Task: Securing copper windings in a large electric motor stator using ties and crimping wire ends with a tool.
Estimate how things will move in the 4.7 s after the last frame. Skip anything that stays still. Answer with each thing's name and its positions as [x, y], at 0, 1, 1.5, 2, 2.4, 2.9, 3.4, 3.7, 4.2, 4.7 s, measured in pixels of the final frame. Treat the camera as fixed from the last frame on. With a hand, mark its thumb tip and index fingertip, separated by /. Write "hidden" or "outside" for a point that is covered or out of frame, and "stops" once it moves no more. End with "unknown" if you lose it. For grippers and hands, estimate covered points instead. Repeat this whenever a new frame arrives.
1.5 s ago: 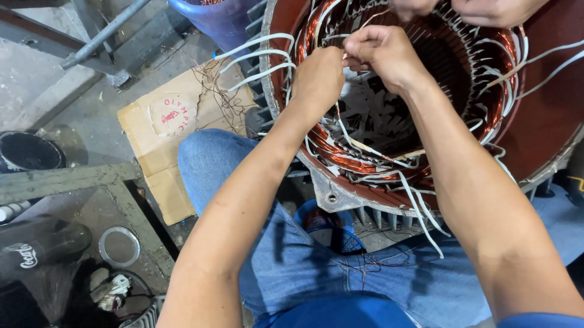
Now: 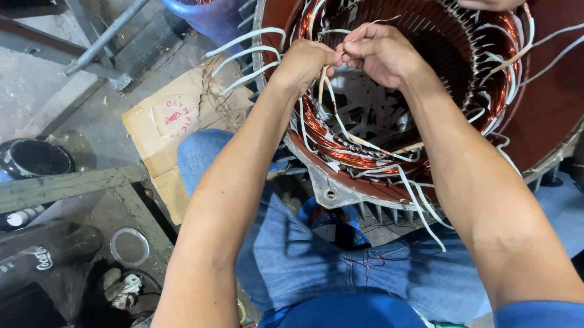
sleeved copper lead wire ends: [339, 56] [337, 56] [344, 56] [335, 70] [333, 61] [333, 60] [336, 54] [342, 54] [342, 62] [339, 58]
right hand: [349, 38]/[347, 39] [350, 30]/[356, 48] [371, 66]/[365, 71] [337, 76]/[331, 77] [330, 73]/[334, 79] [331, 50]/[335, 64] [341, 34]/[329, 19] [349, 42]/[342, 39] [357, 58]/[354, 51] [325, 30]/[318, 26]

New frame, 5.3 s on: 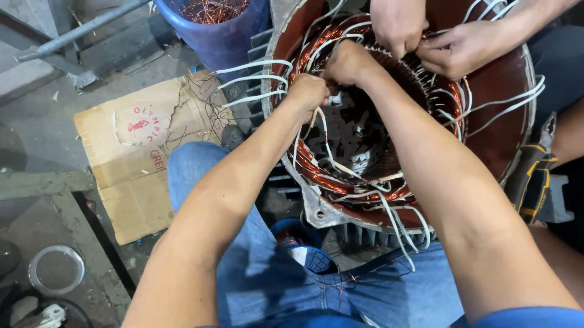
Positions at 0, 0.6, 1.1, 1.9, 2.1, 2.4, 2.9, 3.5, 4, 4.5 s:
sleeved copper lead wire ends: [327, 86] [338, 97] [333, 96] [330, 85] [327, 84] [339, 95] [337, 89] [339, 89] [345, 94] [339, 93]
left hand: [325, 92]/[332, 94] [334, 98]/[337, 98] [331, 94]/[336, 100] [328, 92]/[335, 93] [326, 88]/[334, 93] [334, 94]/[337, 97] [340, 89]/[345, 96] [335, 94]/[342, 93] stops
right hand: [321, 74]/[332, 77] [359, 88]/[351, 92] [324, 91]/[320, 86] [340, 71]/[329, 71] [345, 76]/[347, 79] [348, 107]/[344, 106] [332, 85]/[328, 81] [353, 77]/[338, 83] [360, 99]/[358, 103] [331, 85]/[326, 81]

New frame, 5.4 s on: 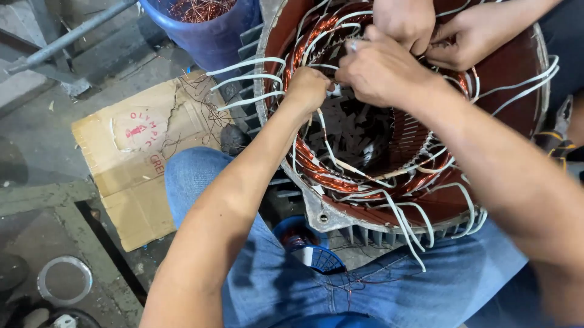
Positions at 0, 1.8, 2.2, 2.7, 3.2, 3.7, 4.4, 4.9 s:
pliers with black and yellow handles: [555, 141] [555, 141] [555, 141] [506, 196] [395, 147] [365, 139] [347, 117] [348, 110]
sleeved copper lead wire ends: [332, 84] [316, 73] [342, 79] [353, 83] [327, 77] stops
left hand: [321, 85]/[333, 91] [340, 84]/[336, 84] [331, 85]/[330, 86] [358, 86]/[351, 97] [374, 93]/[376, 85] [311, 78]/[311, 77] [312, 82]/[320, 84] [309, 84]/[319, 89]
right hand: [347, 73]/[348, 82] [449, 47]/[435, 51] [521, 185]/[571, 174] [559, 226]/[511, 224] [421, 158]/[408, 190] [377, 128]/[364, 142] [363, 111]/[344, 125] [369, 104]/[350, 116]

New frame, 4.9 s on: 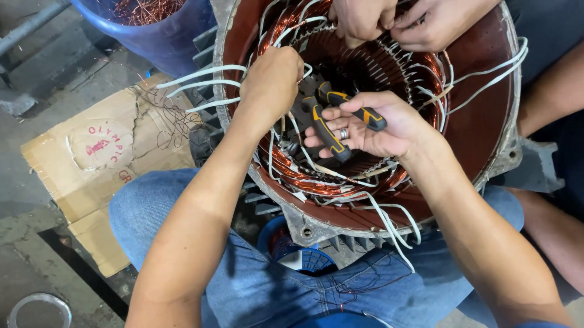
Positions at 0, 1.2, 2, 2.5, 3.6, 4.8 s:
pliers with black and yellow handles: [327, 109] [379, 112] [373, 89] [375, 99] [355, 107] [351, 113]
left hand: [283, 84]/[294, 89] [296, 88]/[297, 87] stops
right hand: [348, 103]/[329, 117] [378, 129]/[370, 130] [361, 87]/[370, 96] [365, 97]/[373, 113] [364, 127]/[356, 126] [362, 136]/[356, 132]

